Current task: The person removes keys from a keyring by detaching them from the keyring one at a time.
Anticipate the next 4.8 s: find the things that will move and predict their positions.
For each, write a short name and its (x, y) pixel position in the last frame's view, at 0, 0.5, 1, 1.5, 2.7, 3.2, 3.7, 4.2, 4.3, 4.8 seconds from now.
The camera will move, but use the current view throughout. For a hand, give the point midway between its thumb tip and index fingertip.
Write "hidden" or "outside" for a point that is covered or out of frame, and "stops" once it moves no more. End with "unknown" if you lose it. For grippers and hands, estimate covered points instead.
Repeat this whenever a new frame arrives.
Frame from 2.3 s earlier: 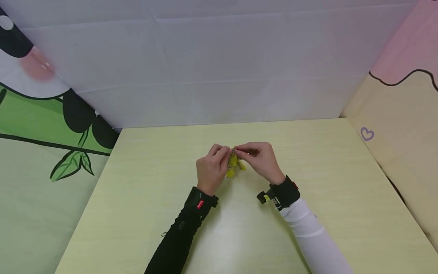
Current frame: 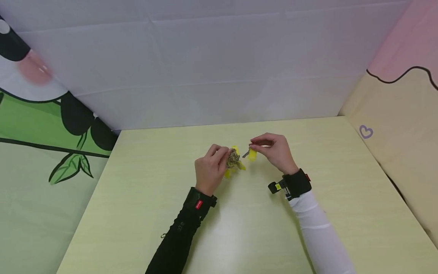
silver key with yellow tag: (250, 153) (279, 150) (293, 154) hidden (295, 155) stops
silver key with yellow tag: hidden hidden hidden hidden (243, 166) (249, 159) (252, 157) (240, 168) (240, 168) (241, 165)
left hand: (225, 152) (225, 153) (225, 153) (226, 152) (223, 150) (235, 157) (230, 155) stops
right hand: (245, 145) (273, 142) (287, 148) (259, 144) (233, 157) (233, 153) (236, 157) (232, 159) (232, 158) (236, 151)

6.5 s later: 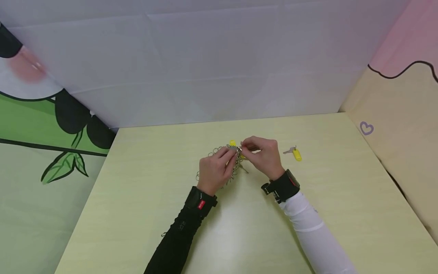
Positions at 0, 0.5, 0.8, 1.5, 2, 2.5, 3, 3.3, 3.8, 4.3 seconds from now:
silver key with yellow tag: (244, 157) (243, 157) (240, 156) (238, 156) (238, 154) (239, 154) (239, 154) (238, 154) (247, 148) (290, 144)
right hand: (236, 146) (235, 147) (233, 148) (229, 148) (228, 149) (229, 153) (229, 153) (230, 153) (241, 143) (287, 137)

